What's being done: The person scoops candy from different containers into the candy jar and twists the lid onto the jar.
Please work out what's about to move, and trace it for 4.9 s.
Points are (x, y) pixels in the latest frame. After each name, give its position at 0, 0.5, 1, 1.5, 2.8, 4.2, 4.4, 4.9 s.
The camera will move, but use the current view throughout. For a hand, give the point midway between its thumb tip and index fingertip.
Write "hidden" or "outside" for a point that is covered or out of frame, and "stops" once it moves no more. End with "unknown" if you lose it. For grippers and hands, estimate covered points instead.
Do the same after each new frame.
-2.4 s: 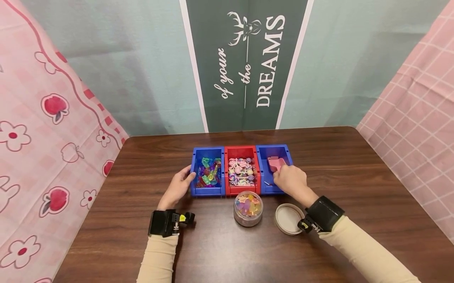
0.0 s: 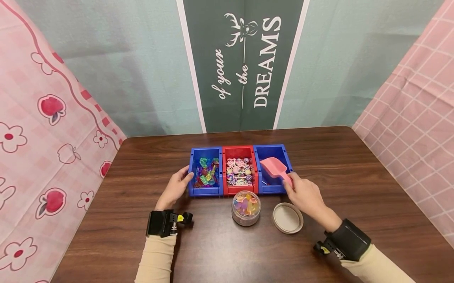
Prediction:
pink plastic scoop: (279, 171) (278, 184) (274, 201) (269, 200) (281, 198) (282, 180) stops
right hand: (292, 181) (295, 193) (292, 208) (283, 205) (296, 206) (296, 184) (295, 184) (295, 191)

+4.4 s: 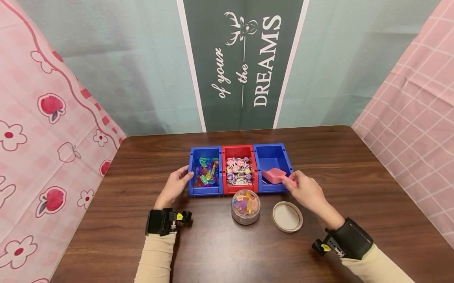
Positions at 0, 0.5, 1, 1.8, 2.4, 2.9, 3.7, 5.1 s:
round beige jar lid: (287, 216) (287, 216) (287, 216) (287, 216) (287, 216) (288, 216) (283, 217) (274, 200)
right hand: (294, 184) (295, 190) (296, 193) (307, 212) (297, 219) (291, 222) (282, 222) (275, 196)

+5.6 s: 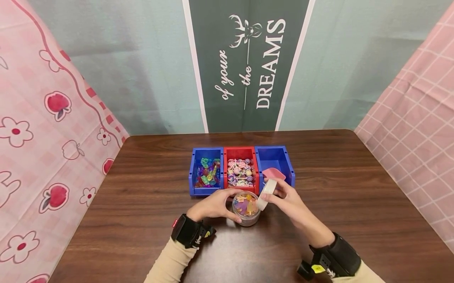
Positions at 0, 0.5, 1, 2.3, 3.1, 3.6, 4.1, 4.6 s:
round beige jar lid: (266, 194) (258, 190) (252, 198) (247, 203) stops
right hand: (270, 188) (265, 187) (256, 199) (248, 206) (247, 207) (248, 208) (249, 208) (245, 206)

